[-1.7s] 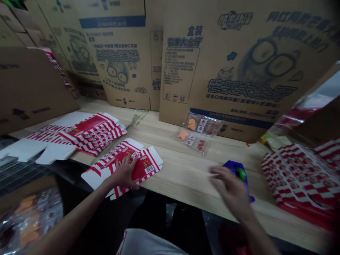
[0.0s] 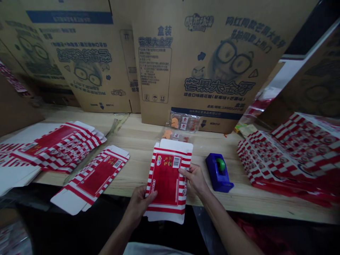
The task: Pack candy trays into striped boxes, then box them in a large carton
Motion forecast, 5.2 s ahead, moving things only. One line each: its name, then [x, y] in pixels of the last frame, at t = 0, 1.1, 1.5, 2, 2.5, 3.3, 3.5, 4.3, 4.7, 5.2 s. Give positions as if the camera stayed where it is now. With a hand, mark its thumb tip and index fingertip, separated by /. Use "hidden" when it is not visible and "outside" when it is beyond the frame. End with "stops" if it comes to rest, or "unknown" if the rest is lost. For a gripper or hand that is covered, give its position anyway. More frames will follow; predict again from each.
red-and-white striped candy box: [168, 181] [166, 217] [166, 224] [166, 225] [168, 224] [166, 214] [161, 211] [143, 231] [144, 211] [148, 182]
left hand: [158, 190]/[161, 190] [158, 182]/[159, 176] [158, 190]/[158, 191] [160, 187]/[159, 190] [161, 191]/[161, 194] [160, 181]/[160, 180] [162, 174]/[161, 175] [165, 192]/[165, 192] [160, 187]/[160, 190] [126, 180]/[123, 172]
right hand: [179, 170]/[178, 165] [181, 187]/[180, 180] [181, 193]/[178, 193] [180, 188]/[181, 189] [184, 195]/[182, 193] [231, 189]/[229, 191] [229, 191]/[228, 193] [169, 197]/[171, 200] [163, 198]/[162, 195] [169, 127]/[170, 128]

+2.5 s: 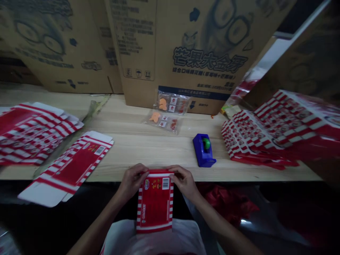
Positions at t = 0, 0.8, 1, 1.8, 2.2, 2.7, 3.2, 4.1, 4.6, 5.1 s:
red-and-white striped candy box: [156, 201] [154, 193] [149, 191] [132, 210] [131, 194] [136, 166] [136, 161] [134, 160] [136, 161] [149, 178]
clear-wrapped candy tray: [164, 121] [164, 121] [164, 121] [164, 121] [164, 121] [161, 121] [170, 130] [171, 147] [159, 150] [153, 145]
left hand: [148, 173]/[149, 175] [147, 164]/[147, 163] [149, 157]/[148, 158] [153, 173]/[153, 174] [146, 170]/[146, 172] [111, 166]/[106, 159] [137, 177]/[143, 148] [143, 172]/[139, 147] [146, 172]/[141, 147] [147, 168]/[137, 150]
right hand: [171, 174]/[169, 172] [214, 164]/[212, 166] [212, 166]/[211, 168] [157, 177]/[158, 179] [150, 179]/[150, 176] [156, 109]/[157, 111] [168, 114]/[165, 116] [157, 144]/[153, 144] [163, 143]/[163, 141] [160, 160]/[167, 157]

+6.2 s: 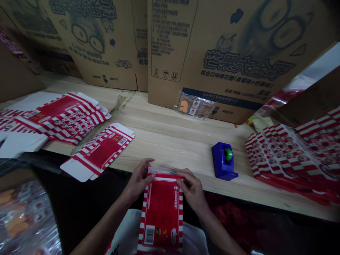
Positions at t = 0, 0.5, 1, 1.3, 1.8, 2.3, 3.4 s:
red-and-white striped candy box: [162, 211] [158, 214] [157, 212] [165, 212] [182, 204] [179, 212] [173, 221]
left hand: [158, 174]/[155, 167] [155, 175]/[154, 175] [156, 176]/[158, 176] [163, 177]/[162, 179] [171, 174]/[167, 177] [172, 176]/[169, 178] [175, 180]/[173, 180]
right hand: [178, 178]/[174, 173] [172, 174]/[172, 175] [174, 178]/[175, 179] [179, 179]/[178, 181] [233, 167]/[231, 171] unknown

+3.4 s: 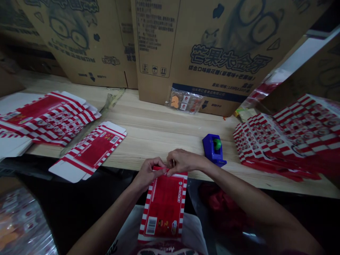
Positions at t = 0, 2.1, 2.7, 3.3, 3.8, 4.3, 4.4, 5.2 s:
red-and-white striped candy box: [165, 204] [294, 108] stops
red-and-white striped candy box: [91, 150] [92, 150] [132, 140] [163, 159] [164, 155] [162, 183] [163, 185] [162, 188]
left hand: [168, 170]/[166, 171] [109, 147]/[101, 135] [134, 152]/[129, 124] [157, 151]/[156, 148] [154, 159]/[155, 156] [151, 159]/[149, 147] [152, 161]/[151, 150] [155, 161]/[155, 161]

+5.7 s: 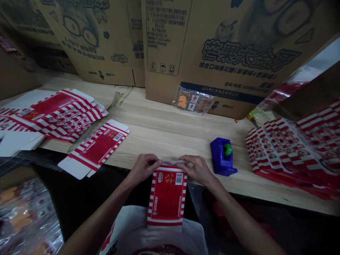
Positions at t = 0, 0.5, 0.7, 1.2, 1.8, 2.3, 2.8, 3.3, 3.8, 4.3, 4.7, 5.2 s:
red-and-white striped candy box: [168, 195] [167, 194] [167, 195] [169, 194] [169, 198] [172, 197] [171, 190] [154, 188] [150, 194] [152, 165] [149, 156] [150, 149]
clear-wrapped candy tray: [193, 101] [193, 101] [193, 101] [193, 101] [193, 101] [193, 101] [193, 101] [193, 101] [193, 101] [193, 101] [192, 100] [192, 123]
left hand: [163, 162]/[161, 169] [161, 162]/[161, 166] [162, 168]/[164, 167] [164, 162]/[162, 167] [161, 170]/[166, 168] [166, 167]/[167, 164] [167, 159]/[164, 155] [172, 155]/[170, 154] [174, 166]/[173, 165] [149, 141]/[149, 140] [137, 165]/[136, 143] [154, 163]/[155, 136]

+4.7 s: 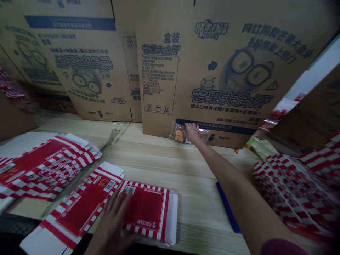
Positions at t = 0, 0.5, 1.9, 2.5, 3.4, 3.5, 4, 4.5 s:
red-and-white striped candy box: [147, 211] [148, 201] [146, 205] outside outside outside outside outside
clear-wrapped candy tray: [189, 135] [192, 162] [172, 192] [173, 206] hidden hidden hidden hidden
left hand: [131, 228]/[131, 195] [152, 222]/[153, 182] [158, 223]/[155, 184] [158, 237]/[152, 203] outside/[170, 246] [169, 250]/[167, 252] [168, 247]/[171, 239] [171, 244]/[172, 245]
right hand: [184, 131]/[183, 127] [192, 147]/[187, 143] [174, 199]/[174, 188] [190, 227]/[194, 211] [196, 248]/[198, 251] [196, 247]/[199, 254] [193, 247]/[194, 248] [192, 245]/[193, 246]

